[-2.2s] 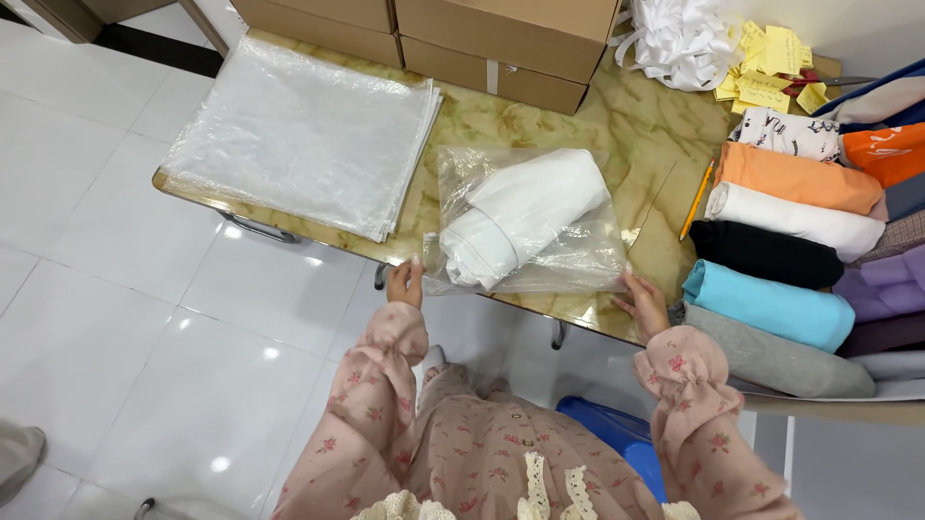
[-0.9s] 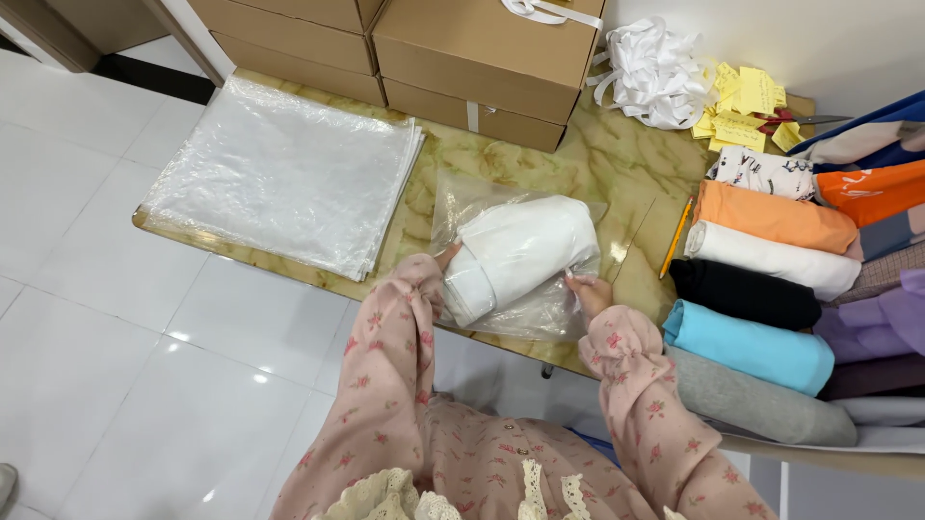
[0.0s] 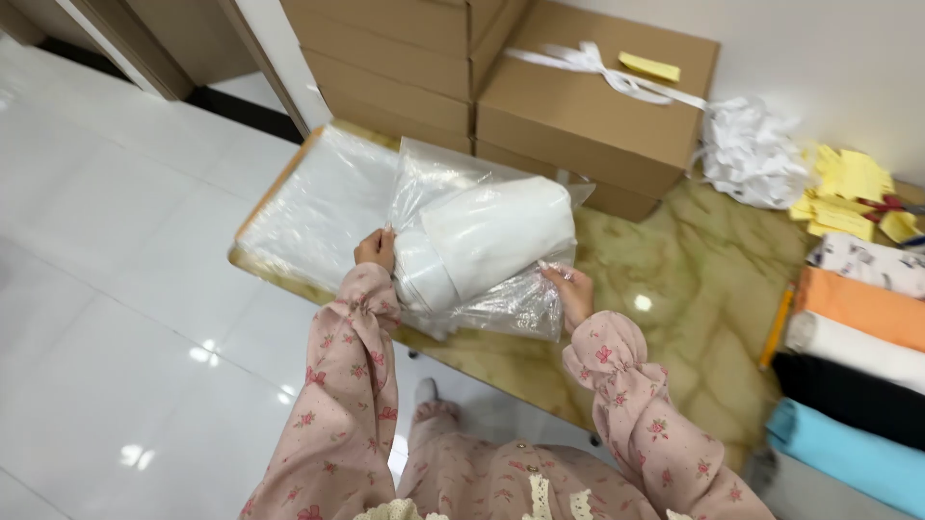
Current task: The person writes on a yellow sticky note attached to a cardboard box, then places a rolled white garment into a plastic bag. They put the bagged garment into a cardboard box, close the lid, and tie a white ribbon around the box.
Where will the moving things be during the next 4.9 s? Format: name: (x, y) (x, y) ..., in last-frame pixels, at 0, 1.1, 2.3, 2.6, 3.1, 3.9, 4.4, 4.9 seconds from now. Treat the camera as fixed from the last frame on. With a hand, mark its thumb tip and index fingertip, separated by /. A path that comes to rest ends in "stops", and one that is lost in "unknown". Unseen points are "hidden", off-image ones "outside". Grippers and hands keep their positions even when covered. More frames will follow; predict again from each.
rolled white garment in clear plastic bag: (484, 240) (432, 229) (408, 208) stops
brown cardboard box with hinged lid: hidden hidden outside outside outside outside (644, 170) (560, 322)
left hand: (388, 224)/(395, 239) (358, 207)/(353, 209) outside outside outside outside (417, 180)/(420, 164) (432, 318)/(420, 312)
right hand: (541, 265)/(546, 266) (494, 254)/(504, 256) outside outside outside outside (781, 416)/(829, 418) (684, 452)/(677, 443)

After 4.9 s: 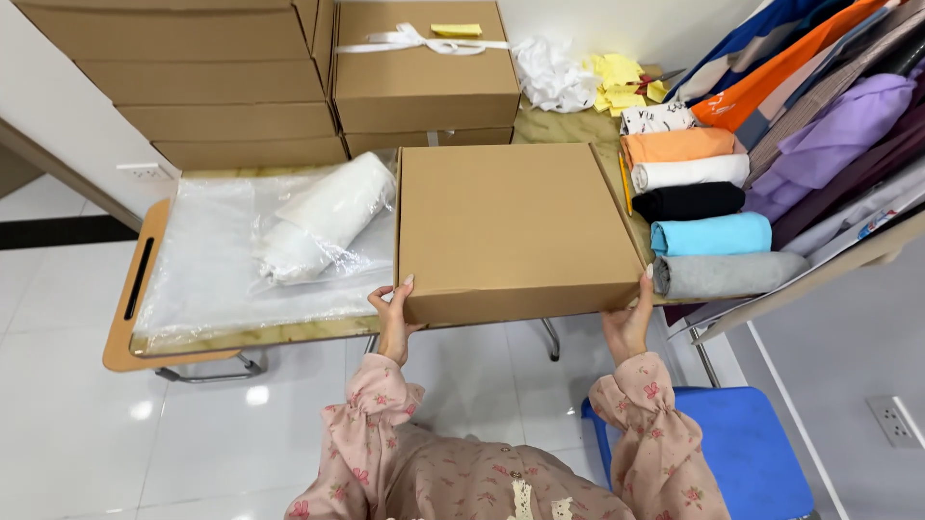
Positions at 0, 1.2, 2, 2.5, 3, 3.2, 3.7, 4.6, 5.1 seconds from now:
brown cardboard box with hinged lid: (513, 231) (521, 234) (536, 229) (523, 193) (528, 199) stops
left hand: (410, 278)/(391, 288) (416, 285)/(431, 302) (435, 202)/(429, 205) (434, 68)/(426, 79) (442, 85)/(441, 88) (462, 104)/(462, 110) (457, 178)/(457, 184) (335, 211)/(328, 216) (280, 235)/(254, 254)
right hand: (648, 264)/(637, 271) (619, 291)/(608, 302) (699, 175)/(690, 179) (667, 104)/(675, 100) (666, 93)/(675, 89) (667, 97)/(670, 103) (640, 150)/(655, 175) (416, 198)/(418, 192) (395, 211)/(418, 219)

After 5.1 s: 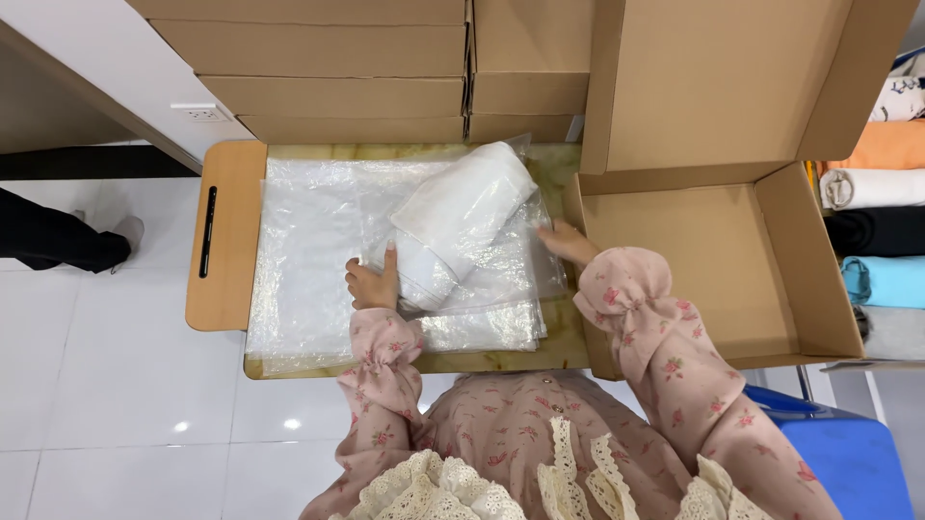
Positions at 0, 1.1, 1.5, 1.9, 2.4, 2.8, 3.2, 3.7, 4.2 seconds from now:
rolled white garment in clear plastic bag: (460, 225) (558, 219) (721, 242) (697, 233) (690, 251) (672, 257) (676, 259) (676, 259) hidden
brown cardboard box with hinged lid: (701, 238) (701, 238) (701, 238) (701, 238) (701, 238) (701, 238) (701, 238) (706, 236) (715, 276)
left hand: (392, 245)/(359, 261) (441, 239)/(443, 256) (628, 233)/(608, 248) (606, 235)/(591, 242) (600, 253)/(584, 260) (599, 260)/(578, 262) (583, 201)/(574, 211) (583, 167)/(570, 179) (608, 276)/(610, 264)
right hand: (530, 226)/(546, 228) (672, 225)/(669, 229) (804, 236)/(801, 246) (774, 233)/(778, 232) (774, 238)/(776, 238) (743, 253)/(756, 254) (794, 248)/(801, 235) (797, 259)/(810, 238) (905, 244)/(862, 225)

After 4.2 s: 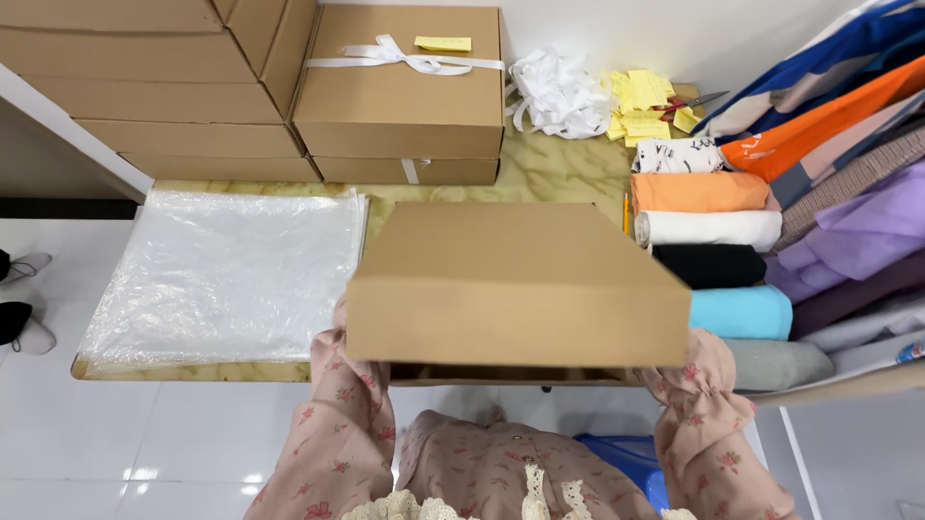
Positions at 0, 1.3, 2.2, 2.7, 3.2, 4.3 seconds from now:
brown cardboard box with hinged lid: (513, 289) (503, 304) (505, 311) (503, 304) (505, 296) (511, 283)
left hand: (418, 286)/(423, 276) (409, 330)/(378, 319) (404, 353)/(374, 367) (404, 353)/(385, 370) (409, 351)/(390, 362) (510, 260)/(505, 252)
right hand: (647, 258)/(629, 245) (607, 336)/(619, 343) (608, 352)/(625, 374) (612, 356)/(628, 371) (541, 401)/(565, 333) (575, 271)/(575, 263)

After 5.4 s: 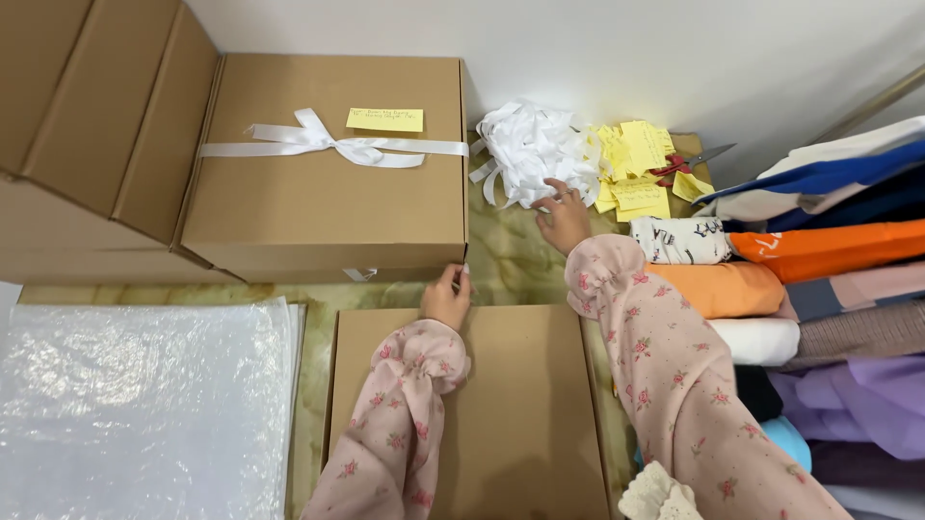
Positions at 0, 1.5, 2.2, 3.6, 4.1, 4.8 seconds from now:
white ribbon strip: hidden (542, 343) (445, 444) outside (501, 438) (471, 409)
yellow sticky note: hidden hidden (549, 326) (549, 326) (549, 326) (547, 261)
left hand: (466, 274)/(466, 274) (496, 346)/(493, 338) (260, 428)/(273, 426) outside (473, 399)/(481, 417) (456, 338)/(471, 341)
right hand: (538, 217)/(533, 206) (649, 335)/(656, 336) (681, 416)/(687, 426) outside (572, 401)/(569, 411) (567, 243)/(566, 242)

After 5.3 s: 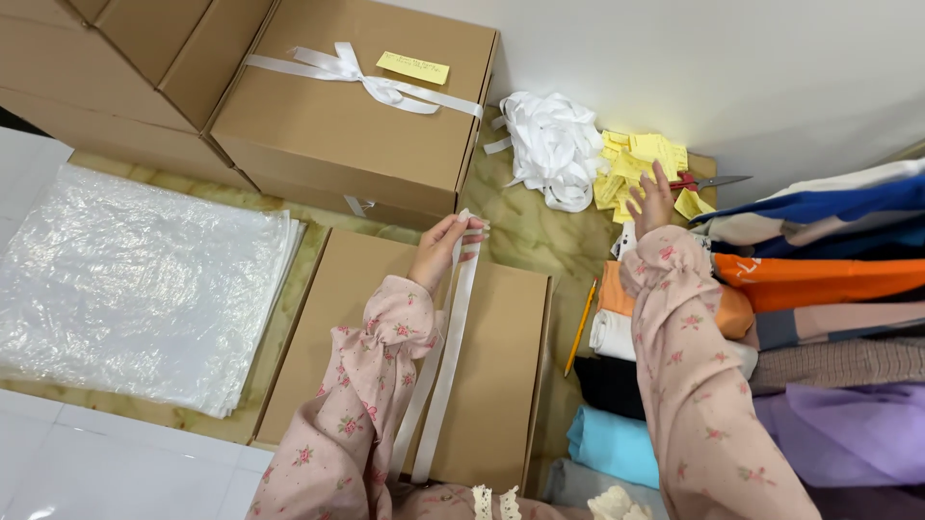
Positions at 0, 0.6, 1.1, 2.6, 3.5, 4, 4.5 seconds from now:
white ribbon strip: (460, 289) (464, 318) (452, 340) (387, 399) (433, 328) (428, 335) (422, 337)
left hand: (466, 217)/(480, 225) (478, 248)/(493, 266) (426, 324)/(416, 337) (297, 355)/(291, 366) (321, 297)/(313, 297) (307, 303)/(302, 310) (295, 301)/(298, 310)
right hand: (642, 173)/(657, 162) (551, 235)/(543, 226) (473, 318)/(469, 331) (491, 433)/(496, 447) (548, 351)/(561, 359) (549, 361)/(549, 370) (537, 358)/(524, 365)

